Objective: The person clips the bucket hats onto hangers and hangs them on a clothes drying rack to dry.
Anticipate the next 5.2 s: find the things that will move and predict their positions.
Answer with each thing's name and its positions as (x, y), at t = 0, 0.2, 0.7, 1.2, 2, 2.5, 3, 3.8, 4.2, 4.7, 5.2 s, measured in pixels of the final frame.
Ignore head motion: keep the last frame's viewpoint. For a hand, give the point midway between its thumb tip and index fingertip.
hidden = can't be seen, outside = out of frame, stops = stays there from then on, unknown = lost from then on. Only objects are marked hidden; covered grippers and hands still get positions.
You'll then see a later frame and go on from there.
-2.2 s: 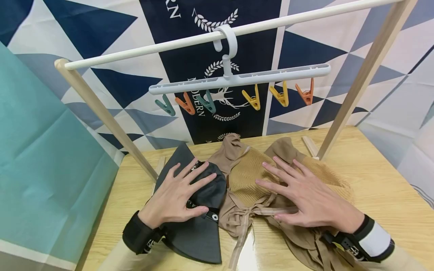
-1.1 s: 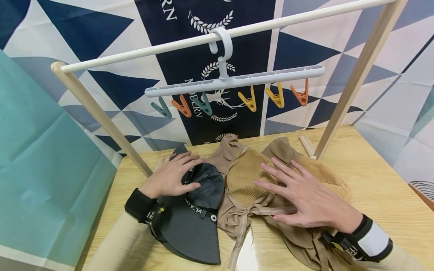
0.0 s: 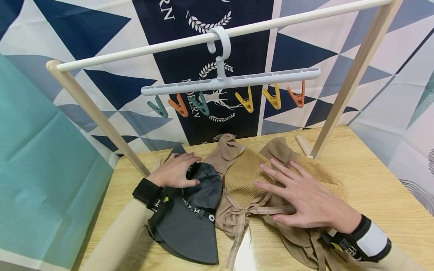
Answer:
dark gray bucket hat: (187, 205) (187, 205) (187, 205) (188, 204) (189, 204) (189, 204) (190, 204) (190, 206) (189, 206) (191, 208) (196, 206)
left hand: (207, 170) (207, 171) (208, 172) (208, 173) (207, 174) (211, 174) (214, 169) (210, 169) (208, 169) (205, 168) (202, 163)

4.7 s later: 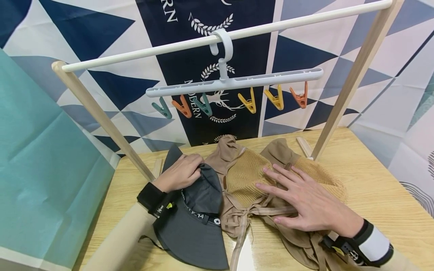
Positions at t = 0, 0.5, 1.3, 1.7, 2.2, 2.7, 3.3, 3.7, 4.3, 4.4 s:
dark gray bucket hat: (192, 208) (197, 205) (198, 205) (192, 205) (202, 196) (202, 188) (197, 184) (197, 184) (198, 188) (198, 188)
left hand: (206, 168) (203, 163) (193, 151) (188, 147) (185, 144) (176, 142) (167, 142) (167, 143) (169, 146) (169, 146)
right hand: (272, 203) (272, 203) (273, 203) (272, 203) (273, 202) (273, 202) (273, 204) (284, 185) (302, 156) (307, 150)

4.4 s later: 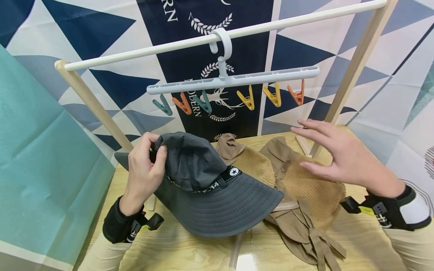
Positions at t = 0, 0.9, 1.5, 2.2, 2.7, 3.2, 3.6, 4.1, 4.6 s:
right hand: (304, 148) (329, 100) (324, 81) (321, 83) (323, 86) (326, 91) (328, 96) (325, 105) (317, 114)

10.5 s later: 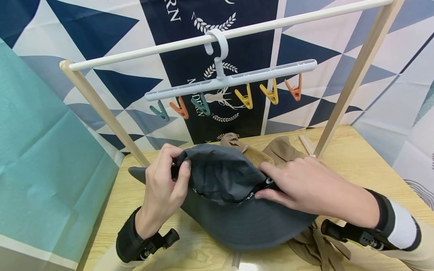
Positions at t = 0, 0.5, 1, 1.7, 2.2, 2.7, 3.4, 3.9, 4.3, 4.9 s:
dark gray bucket hat: (227, 197) (225, 190) (252, 165) (258, 172) (258, 182) (256, 176) (248, 178) (247, 178) (247, 179) (251, 182)
pale blue hanger with colored clips: (229, 81) (229, 81) (229, 81) (229, 81) (229, 81) (229, 81) (229, 81) (227, 82) (223, 85) (220, 89)
left hand: (194, 159) (195, 161) (195, 150) (208, 146) (214, 172) (208, 171) (205, 174) (204, 176) (205, 176) (207, 179)
right hand: (265, 187) (274, 181) (286, 163) (306, 173) (305, 176) (305, 145) (331, 76) (315, 81) (315, 91) (300, 119)

